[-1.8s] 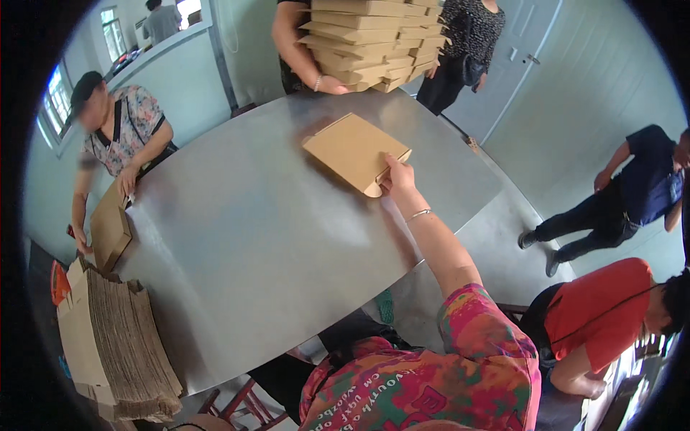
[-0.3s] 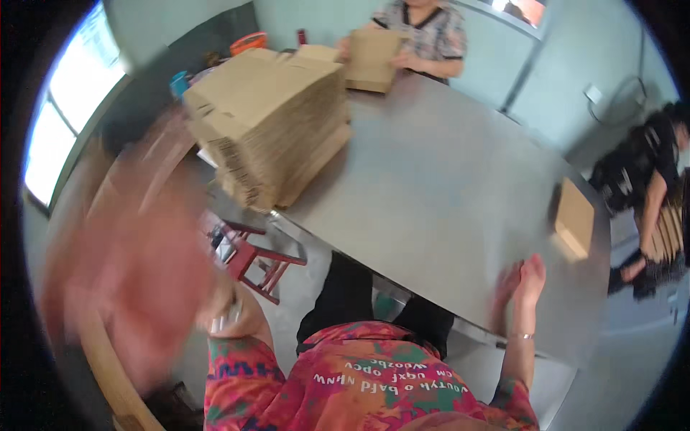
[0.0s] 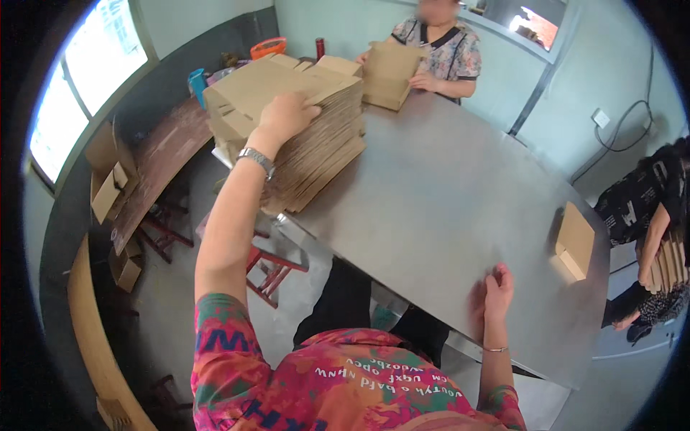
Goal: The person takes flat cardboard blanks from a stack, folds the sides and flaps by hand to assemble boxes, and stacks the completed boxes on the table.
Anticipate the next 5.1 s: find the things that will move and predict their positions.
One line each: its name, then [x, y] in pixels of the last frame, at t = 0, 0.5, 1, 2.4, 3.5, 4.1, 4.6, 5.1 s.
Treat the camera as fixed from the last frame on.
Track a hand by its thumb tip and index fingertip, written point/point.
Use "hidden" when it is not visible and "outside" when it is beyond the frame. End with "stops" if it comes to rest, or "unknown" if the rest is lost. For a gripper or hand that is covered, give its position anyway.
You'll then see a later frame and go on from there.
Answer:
brown cardboard box: [270, 86] [277, 82] [280, 76] [433, 232] [437, 226] [437, 224] [436, 232] [434, 232]
left hand: [310, 110]/[300, 103] [308, 101]/[299, 98] [278, 88]/[277, 86] [367, 261]/[368, 252] [392, 257]/[384, 228] [389, 236]/[389, 219] [390, 244]/[381, 219] [407, 189]/[399, 194]
right hand: [490, 278]/[498, 265] [490, 282]/[493, 270] [488, 285]/[491, 273] [470, 296]/[472, 290] [473, 276]/[483, 260] [475, 268]/[480, 265] [481, 258]/[492, 253] [483, 212]/[484, 220]

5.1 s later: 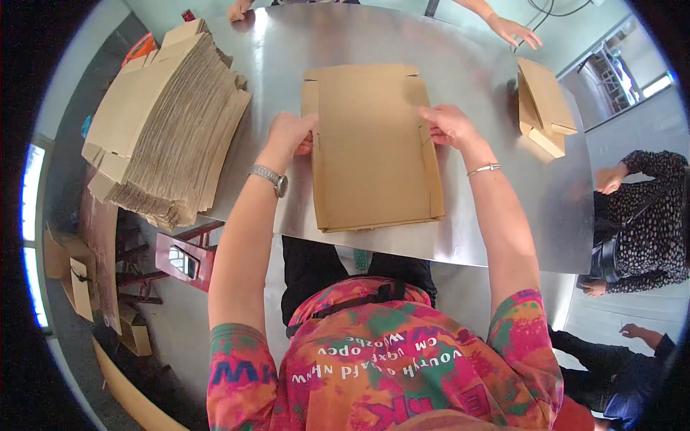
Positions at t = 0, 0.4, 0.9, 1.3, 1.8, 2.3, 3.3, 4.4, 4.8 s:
brown cardboard box: [371, 148] [366, 145] [352, 185] [361, 207] [346, 221] [331, 234] [373, 223] [583, 108] [574, 98]
left hand: [315, 119]/[310, 127] [307, 126]/[303, 134] [309, 177]/[303, 175] [310, 206]/[305, 185] [301, 208]/[296, 193] [299, 218]/[302, 206] [326, 207]/[306, 174] [343, 196]/[339, 172] [336, 198]/[335, 177]
right hand: [420, 109]/[424, 118] [422, 127]/[428, 134] [417, 170]/[426, 172] [419, 197]/[430, 171] [423, 217]/[426, 193] [421, 228]/[420, 196] [424, 204]/[430, 182] [573, 114]/[568, 116] [577, 114]/[568, 121]

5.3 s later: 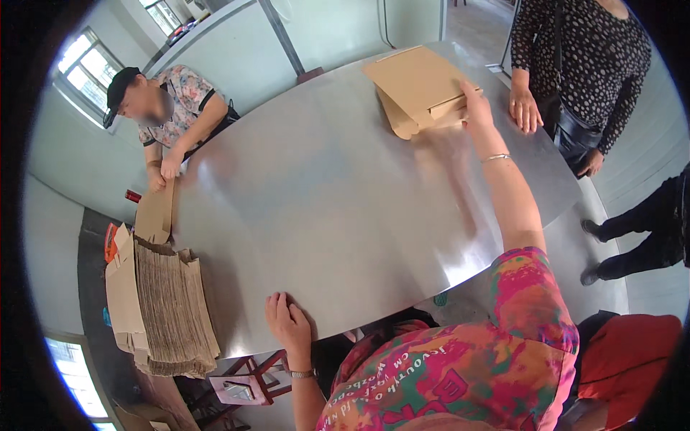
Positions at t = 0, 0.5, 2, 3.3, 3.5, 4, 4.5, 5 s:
brown cardboard box: [418, 80] [424, 78] [401, 52] stops
brown cardboard box: [122, 293] [122, 293] [122, 307] [124, 193] [311, 235] [303, 253] [293, 261] [289, 259]
left hand: [291, 305]/[284, 294] [293, 307]/[286, 295] [140, 295]/[135, 293] [142, 267]/[142, 259] [312, 297]/[317, 288] [331, 308]/[329, 303] [299, 321]/[295, 315] [297, 315]/[271, 301]
right hand: [461, 80]/[461, 89] [449, 94]/[440, 104] [343, 275]/[341, 250] [344, 273]/[341, 253] [384, 272]/[383, 258] [384, 261]/[386, 257] [387, 258]/[389, 254] [380, 260]/[409, 209]

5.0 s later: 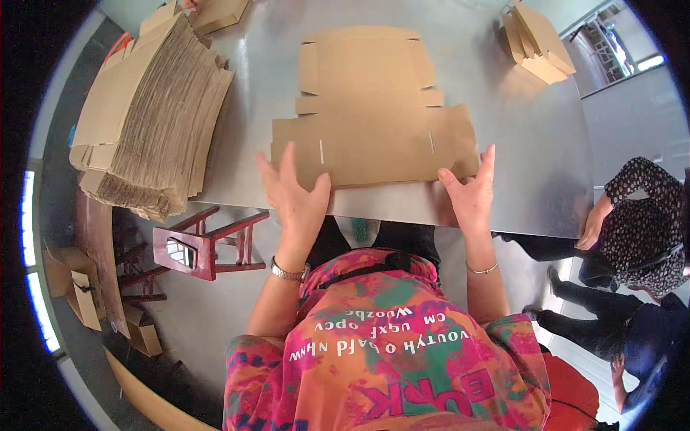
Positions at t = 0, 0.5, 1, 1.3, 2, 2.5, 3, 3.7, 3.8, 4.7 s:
brown cardboard box: [369, 113] [369, 110] [369, 114] [371, 110] [367, 110] [369, 120] [370, 121] [373, 111] [370, 114] [372, 151]
left hand: [325, 179]/[304, 150] [345, 184]/[331, 157] [334, 195]/[322, 163] [326, 187]/[321, 170] [321, 158]/[311, 154] [316, 167]/[306, 165] [320, 166]/[313, 161] [305, 94]/[302, 106] [307, 92]/[307, 103] [315, 166]/[307, 163]
right hand: [443, 171]/[492, 147] [429, 177]/[429, 156] [438, 154]/[447, 134] [435, 153]/[443, 133] [435, 152]/[440, 147] [437, 162]/[443, 143] [434, 165]/[442, 155] [426, 81]/[429, 88] [420, 80]/[424, 87] [426, 146]/[433, 146]

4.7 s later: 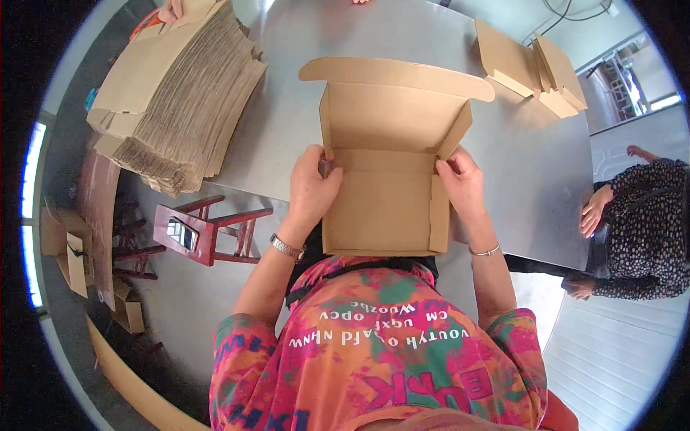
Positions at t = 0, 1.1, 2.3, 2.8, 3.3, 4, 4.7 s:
brown cardboard box: [388, 159] [387, 204] [375, 290] [371, 288] [384, 325] [385, 390] [467, 379]
left hand: [333, 166]/[326, 162] [324, 198]/[319, 187] [306, 249]/[314, 229] [328, 239]/[325, 211] [343, 275]/[336, 244] [330, 337]/[334, 332] [344, 312]/[332, 281]
right hand: [438, 162]/[445, 163] [421, 217]/[440, 192] [419, 251]/[413, 229] [399, 251]/[402, 216] [407, 277]/[412, 256] [412, 357]/[410, 333] [495, 331]/[502, 300]

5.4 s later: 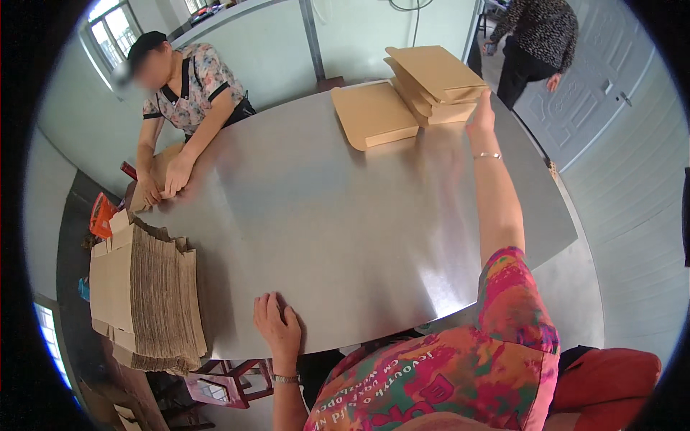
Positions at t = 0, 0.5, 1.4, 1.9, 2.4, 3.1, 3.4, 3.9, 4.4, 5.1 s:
brown cardboard box blank: [111, 286] [111, 286] [106, 291] [46, 279] [276, 289] [281, 299] [278, 296] [275, 297] [272, 285] [278, 273]
left hand: [286, 311]/[273, 295] [196, 290]/[180, 277] [125, 287]/[126, 287] unknown
right hand: [481, 90]/[472, 97] [386, 244]/[381, 225] [383, 248]/[379, 229] [380, 253]/[378, 234] [389, 302]/[386, 290] [367, 301]/[369, 290] [371, 303]/[372, 280] [365, 309]/[382, 268] [354, 312]/[353, 298] [354, 269]/[360, 263]

